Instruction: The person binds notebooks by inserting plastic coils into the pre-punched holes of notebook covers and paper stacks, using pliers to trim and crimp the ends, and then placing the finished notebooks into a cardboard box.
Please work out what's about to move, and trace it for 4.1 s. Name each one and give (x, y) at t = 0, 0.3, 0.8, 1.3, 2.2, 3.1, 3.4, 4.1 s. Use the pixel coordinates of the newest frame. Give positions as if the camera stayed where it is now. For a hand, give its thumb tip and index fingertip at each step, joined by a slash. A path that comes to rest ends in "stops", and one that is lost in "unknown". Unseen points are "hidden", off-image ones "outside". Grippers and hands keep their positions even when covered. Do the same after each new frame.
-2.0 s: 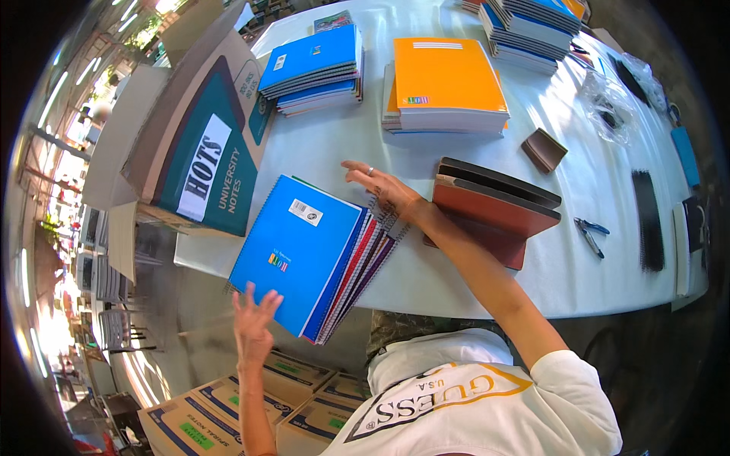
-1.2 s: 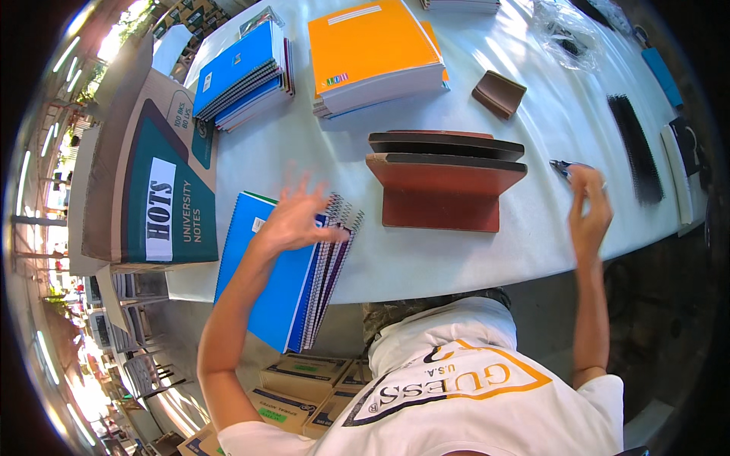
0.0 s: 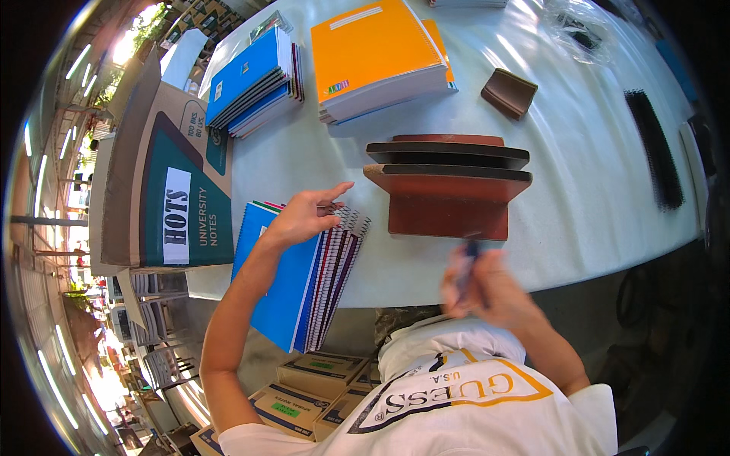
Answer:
blue-handled pliers: (467, 268) (353, 272) (348, 261) (350, 259) (357, 264) (358, 256) (361, 255) (367, 257)
bunch of black coil offcuts: hidden hidden hidden hidden (342, 214) (352, 218) (353, 218) (363, 223)
left hand: (342, 223)/(348, 184) (344, 220)/(354, 185) (346, 218)/(357, 182) (345, 222)/(359, 188) (347, 221)/(361, 187) (354, 226)/(369, 187) (354, 226)/(370, 187) (359, 231)/(382, 198)
right hand: (497, 246)/(449, 266) (362, 231)/(341, 283) (359, 225)/(341, 275) (353, 231)/(347, 281) (363, 231)/(350, 278) (362, 226)/(360, 272) (363, 229)/(363, 274) (372, 233)/(364, 276)

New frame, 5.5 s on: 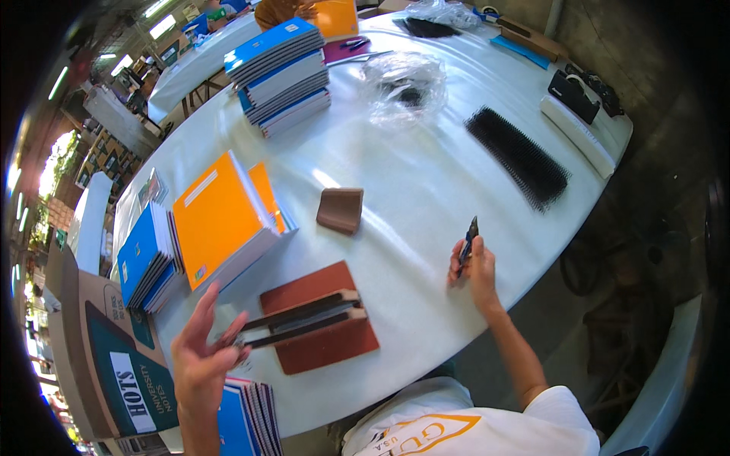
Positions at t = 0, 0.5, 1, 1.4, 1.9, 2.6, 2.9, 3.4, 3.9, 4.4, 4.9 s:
stack of spiral notebooks with blue cover: (246, 420) (246, 420) (226, 432) (219, 449) outside stops
blue-handled pliers: (468, 243) (462, 251) (435, 298) (310, 415) (238, 399) (244, 403) (245, 392) (258, 402) (270, 402) (260, 398) (264, 402)
left hand: (235, 357)/(213, 289) (362, 120)/(334, 77) (299, 444)/(298, 421) (282, 455)/(286, 442) (260, 421)/(246, 409) (267, 419)/(243, 407) (269, 418)/(243, 405) (273, 419)/(242, 407) (274, 420)/(240, 409) (281, 420)/(240, 407) (289, 423)/(246, 411)
right hand: (475, 239)/(452, 256) (468, 249)/(454, 258) (435, 302)/(434, 297) (336, 415)/(296, 404) (248, 393)/(244, 408) (255, 402)/(240, 409) (253, 388)/(246, 402) (266, 396)/(254, 408) (275, 390)/(258, 392) (266, 393)/(259, 403) (280, 401)/(271, 409)

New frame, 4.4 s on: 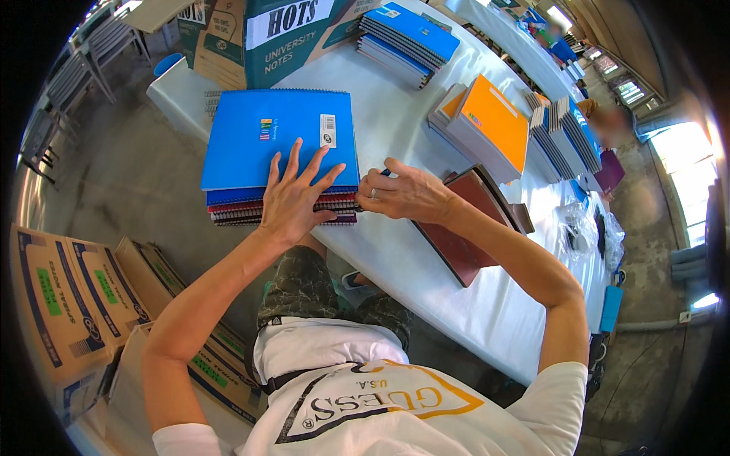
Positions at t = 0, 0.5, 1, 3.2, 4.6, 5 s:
stack of spiral notebooks with blue cover: (282, 152) (279, 152) (280, 151) (279, 155) (299, 155) (297, 155)
blue-handled pliers: (374, 192) (369, 197) (364, 225) (407, 163) (341, 204) (338, 203)
left hand: (328, 219)/(346, 168) (329, 229)/(348, 177) (328, 225)/(351, 179) (330, 186)/(339, 167) (356, 175)/(382, 168) (354, 174)/(386, 167)
right hand: (381, 197)/(368, 192) (378, 215)/(365, 208) (383, 239)/(389, 224) (391, 169)/(391, 160) (366, 185)/(324, 211) (362, 184)/(321, 209)

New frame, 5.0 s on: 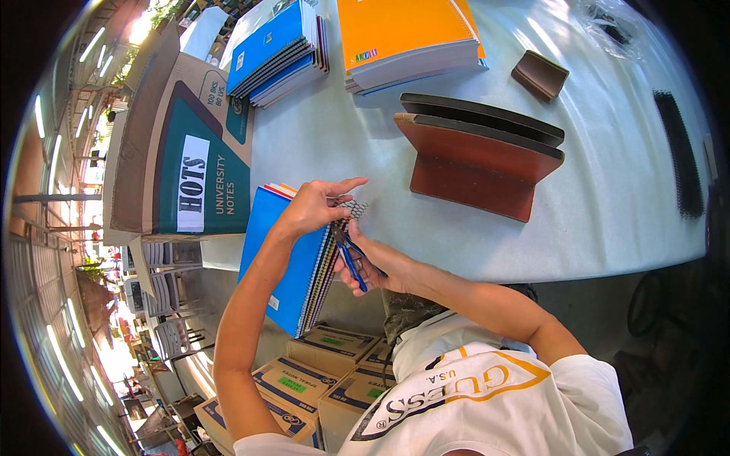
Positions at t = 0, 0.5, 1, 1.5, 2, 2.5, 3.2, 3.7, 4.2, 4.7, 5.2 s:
stack of spiral notebooks with blue cover: (287, 259) (288, 259) (288, 258) (288, 259) (289, 259) (288, 260) (290, 259) (286, 257) (328, 258) (328, 258) (288, 257)
blue-handled pliers: (348, 254) (354, 263) (352, 249) (359, 252) (358, 251) (361, 256) (367, 256) (367, 243) (580, 204) (593, 192) (549, 240)
bunch of black coil offcuts: hidden hidden (345, 205) (346, 204) (350, 204) (353, 206) (356, 207) (367, 181) (390, 131) hidden hidden
left hand: (346, 213)/(363, 178) (347, 216)/(363, 184) (350, 216)/(368, 180) (349, 215)/(366, 180) (350, 216)/(371, 179) (355, 220)/(375, 179) (355, 215)/(377, 174) (359, 222)/(388, 183) (391, 138)/(388, 60) outside (347, 298)/(366, 279)
right hand: (353, 220)/(341, 269) (357, 229)/(344, 275) (356, 226)/(347, 269) (365, 219)/(350, 267) (363, 219)/(351, 266) (365, 223)/(352, 268) (369, 221)/(358, 266) (370, 218)/(363, 257) (589, 194)/(566, 212) (594, 193)/(580, 198) (550, 248)/(555, 241)

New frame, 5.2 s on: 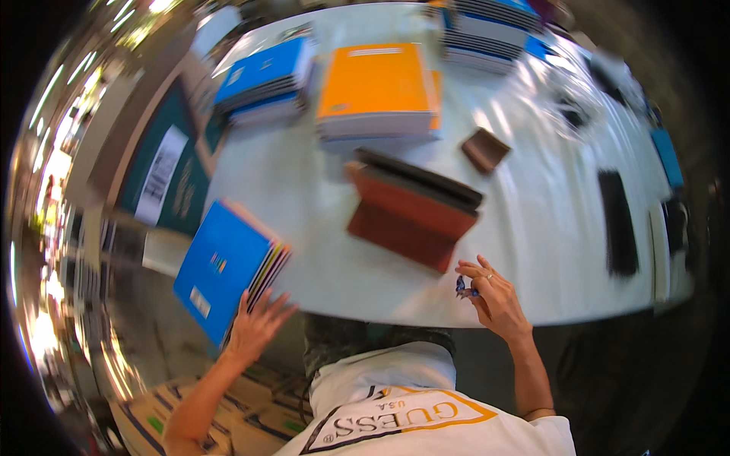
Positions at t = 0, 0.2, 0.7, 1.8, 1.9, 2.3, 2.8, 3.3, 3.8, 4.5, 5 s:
stack of spiral notebooks with blue cover: (228, 269) (221, 270) (200, 287) (207, 282) (208, 282) (209, 282) (212, 279) (216, 276) (217, 275) stops
blue-handled pliers: (465, 288) (359, 299) (196, 285) (208, 287) (211, 290) (213, 294) (205, 291) (213, 284) (201, 288) (220, 300) (239, 289)
left hand: (274, 322)/(294, 307) (262, 315)/(280, 300) (259, 276)/(257, 259) (272, 279)/(258, 254) stops
right hand: (467, 295)/(471, 289) (405, 293)/(399, 287) (280, 247)/(258, 244) (280, 244)/(268, 253) (278, 245)/(269, 253) (279, 248)/(268, 254) (275, 245)/(264, 256) (282, 243)/(272, 252) (274, 244)/(263, 255) (284, 247)/(272, 248) (297, 241)/(288, 240)

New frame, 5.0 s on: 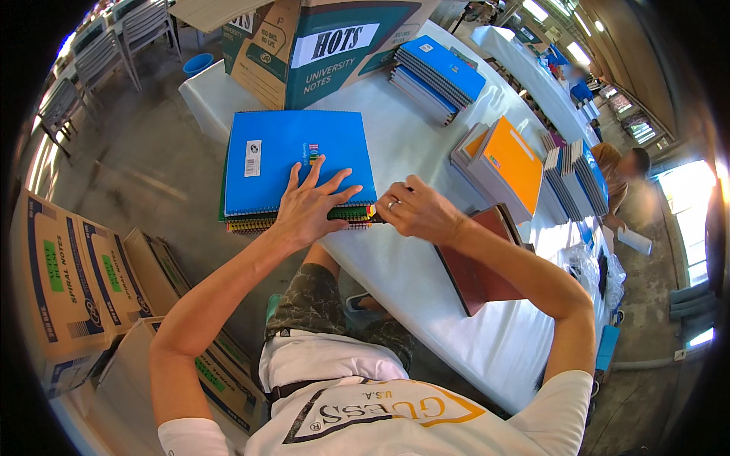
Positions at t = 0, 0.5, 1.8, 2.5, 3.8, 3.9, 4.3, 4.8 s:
stack of spiral notebooks with blue cover: (298, 169) (297, 171) (301, 170) (291, 168) (395, 169) (367, 177) (360, 161) (451, 71)
blue-handled pliers: (381, 215) (384, 209) (375, 222) hidden (454, 214) stops
right hand: (399, 213)/(395, 206) (391, 217)/(378, 210) (397, 237)/(403, 237) (341, 131)/(357, 105) (423, 225)/(442, 173) (389, 226)/(419, 175) (385, 204)/(413, 172) (478, 73)/(472, 101)

